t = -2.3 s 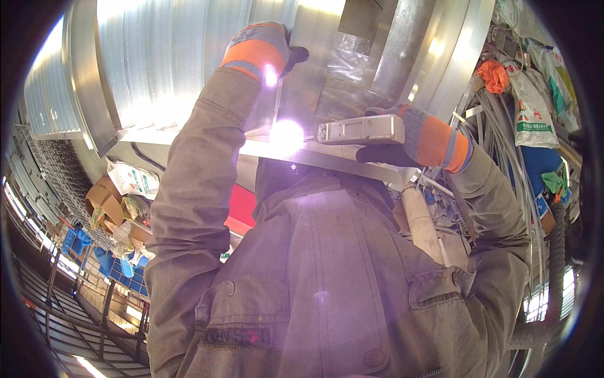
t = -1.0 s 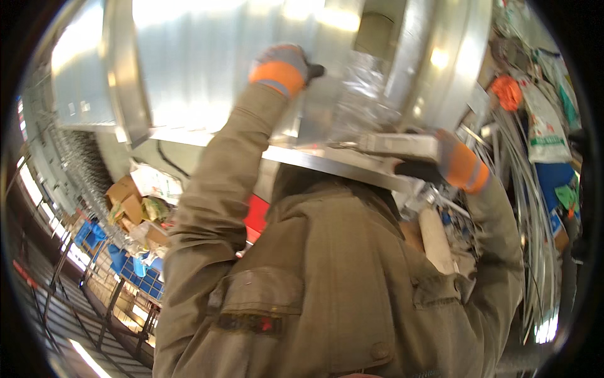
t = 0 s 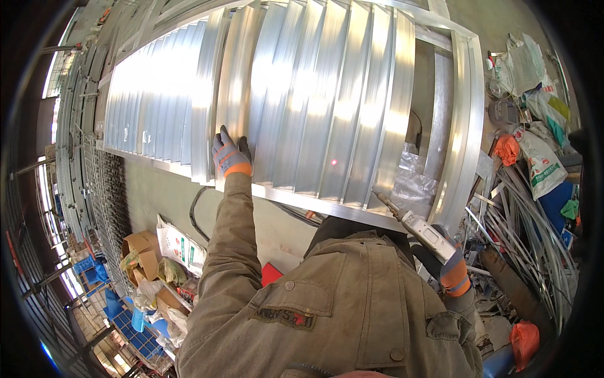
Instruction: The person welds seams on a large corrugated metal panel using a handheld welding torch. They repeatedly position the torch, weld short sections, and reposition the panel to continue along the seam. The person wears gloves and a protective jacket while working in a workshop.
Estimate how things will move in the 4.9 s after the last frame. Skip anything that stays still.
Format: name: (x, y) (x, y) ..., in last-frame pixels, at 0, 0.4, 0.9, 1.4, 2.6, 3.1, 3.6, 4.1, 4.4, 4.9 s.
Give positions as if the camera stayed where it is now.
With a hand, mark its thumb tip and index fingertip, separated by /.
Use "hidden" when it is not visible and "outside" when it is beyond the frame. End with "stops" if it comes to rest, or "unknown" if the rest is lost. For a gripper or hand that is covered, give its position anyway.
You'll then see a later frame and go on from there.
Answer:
handheld welding torch: (423, 232) (420, 232) (458, 232) (480, 234) (478, 226) (475, 227) (477, 221) (482, 209) (467, 203) (445, 202)
long aluminum slat: (239, 83) (235, 81) (355, 102) (431, 122) (427, 123) (417, 134) (421, 139) stops
left hand: (238, 138)/(223, 128) (236, 135)/(214, 135) (332, 154)/(324, 149) (410, 165)/(398, 160) (409, 160)/(398, 156) (400, 155)/(386, 150) (404, 159)/(388, 160) (401, 160)/(385, 163) stops
right hand: (418, 249)/(420, 233) (416, 249)/(420, 232) (451, 251)/(455, 233) (474, 250)/(476, 234) (473, 242)/(476, 227) (471, 244)/(472, 227) (472, 237)/(474, 221) (476, 226)/(476, 209) (468, 218)/(464, 204) (451, 216)/(441, 204)

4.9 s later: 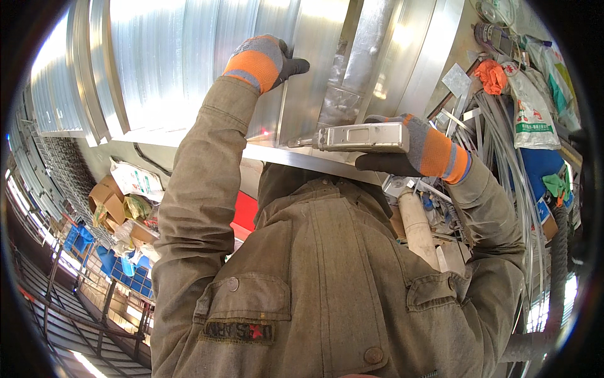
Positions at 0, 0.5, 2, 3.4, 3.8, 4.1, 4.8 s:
handheld welding torch: (359, 138) (350, 137) (356, 136) (372, 138) (359, 138) (352, 137) (347, 137)
long aluminum slat: (316, 33) (319, 31) (318, 32) (311, 42) (301, 50) stops
left hand: (305, 69)/(278, 70) (307, 69)/(280, 69) (305, 67)/(278, 72) (300, 66)/(280, 70) (194, 104)/(192, 104) (207, 144)/(202, 143) (218, 148)/(209, 145)
right hand: (362, 166)/(353, 138) (355, 162)/(354, 137) (360, 160)/(358, 138) (378, 162)/(376, 140) (369, 164)/(356, 142) (362, 163)/(350, 140) (358, 160)/(341, 139)

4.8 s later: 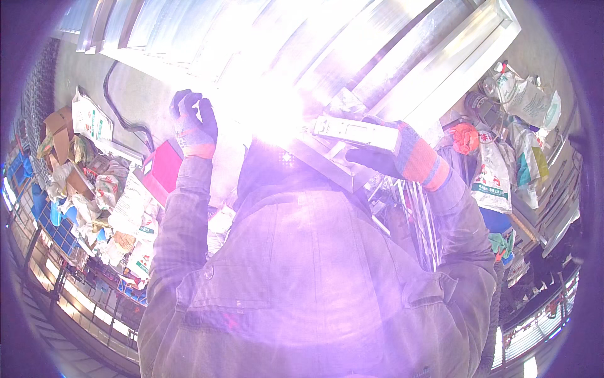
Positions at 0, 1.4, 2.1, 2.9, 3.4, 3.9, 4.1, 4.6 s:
handheld welding torch: (351, 132) (380, 166) (337, 186) (389, 222) (394, 227) (394, 226) (394, 227) (394, 231)
long aluminum slat: (121, 14) (121, 14) hidden (412, 40) (424, 52) (424, 66) (420, 70) (406, 79)
left hand: (206, 101)/(199, 94) (127, 37)/(117, 31) outside (329, 76)/(318, 65) (352, 73)/(339, 61) (359, 79)/(347, 67) stops
right hand: (352, 157)/(345, 133) (369, 188)/(375, 164) (319, 208)/(330, 186) (368, 239)/(386, 219) (377, 243)/(392, 223) (376, 240)/(392, 225) stops

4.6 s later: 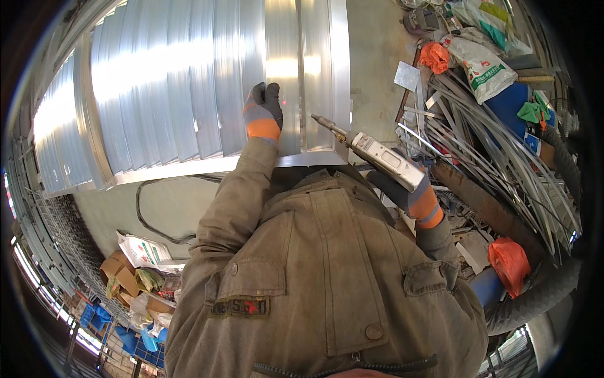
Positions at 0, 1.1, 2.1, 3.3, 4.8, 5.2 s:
handheld welding torch: (380, 158) (380, 155) (390, 146) (389, 127) (381, 121) (382, 122)
long aluminum slat: (282, 59) (284, 53) (279, 58) (278, 43) (284, 49) (285, 52)
left hand: (274, 84)/(267, 85) (280, 87)/(266, 86) (276, 88)/(263, 96) (273, 36)/(253, 49) (279, 40)/(260, 54) (282, 42)/(264, 54)
right hand: (374, 180)/(372, 158) (374, 178)/(374, 154) (382, 166)/(383, 145) (380, 147)/(385, 130) (372, 143)/(375, 124) (370, 143)/(375, 123)

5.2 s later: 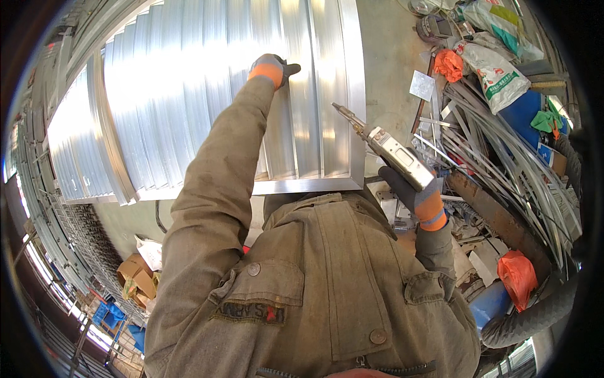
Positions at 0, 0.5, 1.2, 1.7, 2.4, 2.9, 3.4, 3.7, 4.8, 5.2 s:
handheld welding torch: (394, 154) (395, 152) (395, 148) (394, 145) (391, 148) (403, 140) (369, 129) (360, 132) (370, 139) (369, 140)
long aluminum slat: (301, 74) (300, 74) (300, 81) (299, 76) (301, 75) (300, 82) (300, 83) stops
left hand: (297, 64)/(280, 75) (297, 68)/(279, 72) (296, 82)/(279, 84) (294, 84)/(277, 72) (295, 83)/(279, 63) (295, 82)/(278, 80) (295, 83)/(280, 84) stops
right hand: (383, 175)/(388, 155) (384, 171)/(388, 152) (387, 168)/(389, 151) (384, 165)/(388, 148) (383, 168)/(386, 149) (400, 162)/(396, 140) (375, 149)/(367, 133) (370, 151)/(359, 135) (377, 160)/(367, 142) (377, 162)/(365, 143)

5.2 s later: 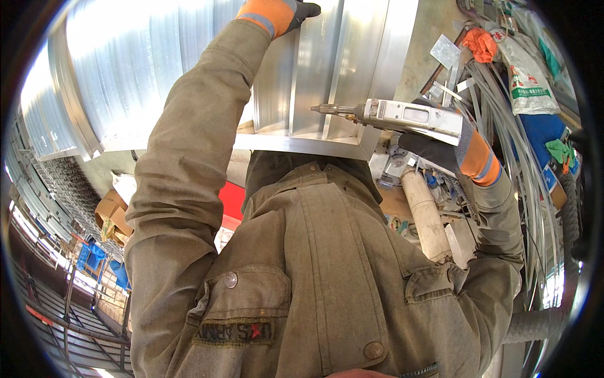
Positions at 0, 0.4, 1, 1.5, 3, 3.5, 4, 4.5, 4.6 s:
handheld welding torch: (405, 117) (403, 117) (427, 102) (392, 116) (365, 119) (365, 120) (367, 117) stops
right hand: (408, 149)/(399, 120) (407, 147)/(399, 121) (427, 131)/(419, 102) (403, 145)/(391, 127) (371, 142)/(361, 117) (376, 149)/(359, 122) (385, 144)/(373, 114) (382, 143)/(380, 122) (382, 144)/(381, 122)

